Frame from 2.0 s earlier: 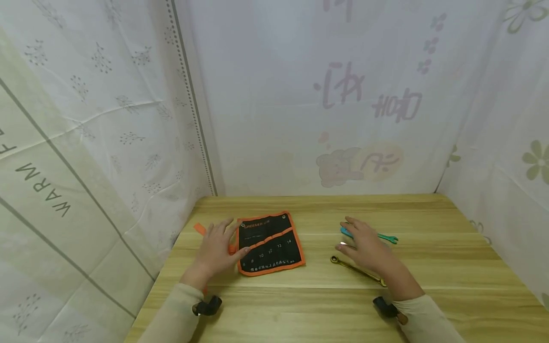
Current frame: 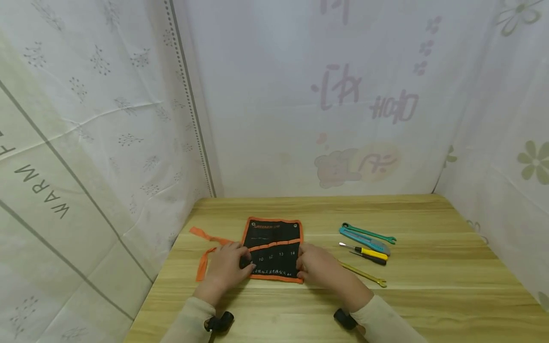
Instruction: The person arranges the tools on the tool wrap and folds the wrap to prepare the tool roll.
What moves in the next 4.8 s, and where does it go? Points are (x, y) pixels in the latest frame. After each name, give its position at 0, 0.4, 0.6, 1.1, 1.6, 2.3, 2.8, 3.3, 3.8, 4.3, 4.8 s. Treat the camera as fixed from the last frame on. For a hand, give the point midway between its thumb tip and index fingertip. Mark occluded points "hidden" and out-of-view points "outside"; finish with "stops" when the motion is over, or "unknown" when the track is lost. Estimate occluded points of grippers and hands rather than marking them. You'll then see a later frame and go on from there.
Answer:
left hand: (245, 266) (246, 262) (247, 260) (249, 258) (254, 263) (264, 283) (260, 279) (256, 275) (253, 271) stops
right hand: (291, 277) (288, 288) (286, 292) (280, 302) (287, 280) (302, 260) (304, 267) (305, 275) (302, 284) (298, 291) (297, 290)

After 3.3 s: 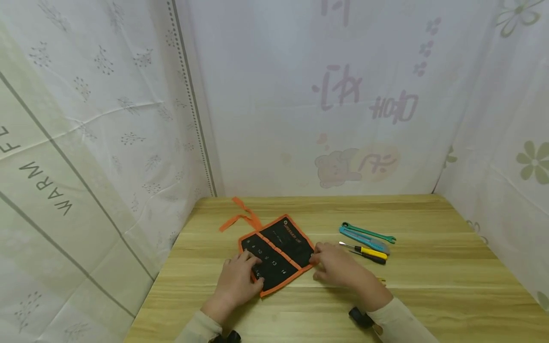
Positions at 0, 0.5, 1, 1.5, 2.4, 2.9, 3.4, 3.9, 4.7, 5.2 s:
left hand: (256, 274) (253, 270) (250, 267) (254, 266) (284, 286) stops
right hand: (305, 274) (302, 283) (297, 290) (297, 288) (331, 251) (356, 241) (372, 239) (380, 240) (383, 241) (384, 243)

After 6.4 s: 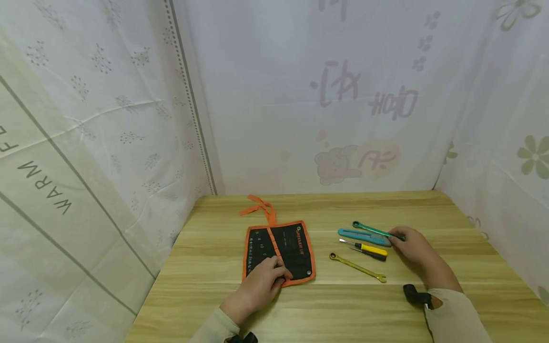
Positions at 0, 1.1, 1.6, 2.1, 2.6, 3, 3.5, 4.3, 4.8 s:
green wrench: (378, 232) (375, 227) (362, 231) (350, 237) (338, 245) (328, 255) (323, 261) (316, 269) (312, 272)
right hand: (384, 237) (380, 234) (367, 236) (355, 240) (343, 250) (333, 258) (327, 263) (320, 271) (315, 274)

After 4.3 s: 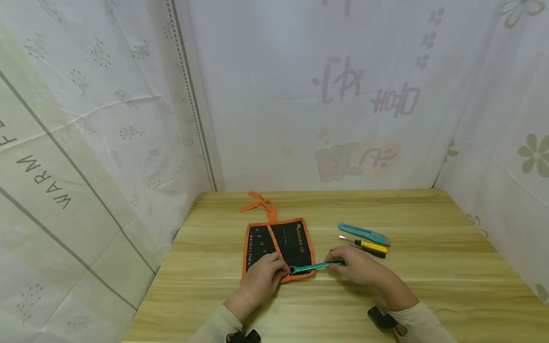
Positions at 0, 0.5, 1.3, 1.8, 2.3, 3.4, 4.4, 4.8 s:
green wrench: (317, 266) (312, 268) (314, 269) (312, 270) (307, 272) (303, 272) (300, 274) (298, 276)
right hand: (320, 268) (315, 271) (327, 271) (324, 273) (316, 278) (310, 275) (303, 277) (298, 281)

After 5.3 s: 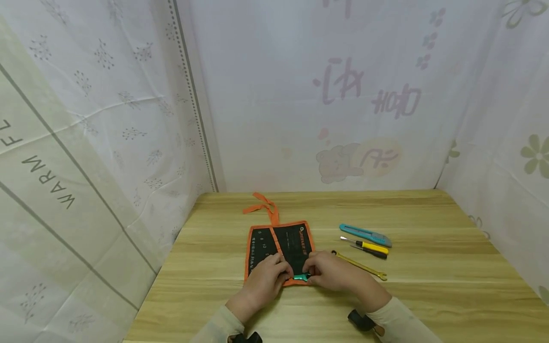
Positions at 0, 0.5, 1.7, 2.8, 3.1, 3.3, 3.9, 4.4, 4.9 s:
right hand: (298, 282) (300, 279) (335, 252) (375, 236) stops

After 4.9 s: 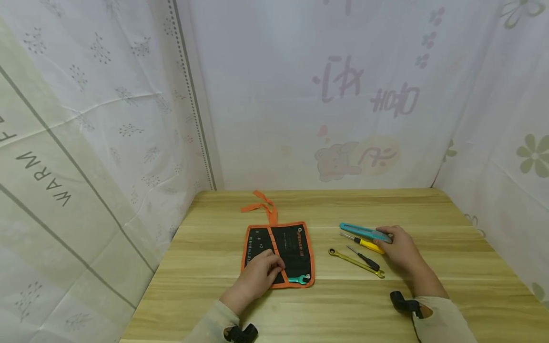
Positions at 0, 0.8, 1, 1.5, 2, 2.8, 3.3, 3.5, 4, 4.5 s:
blue utility knife: (366, 232) (356, 229) (349, 229) (333, 238) (322, 250) (315, 260) (312, 262) stops
right hand: (370, 237) (360, 233) (354, 235) (339, 242) (328, 251) (320, 260) (318, 263) stops

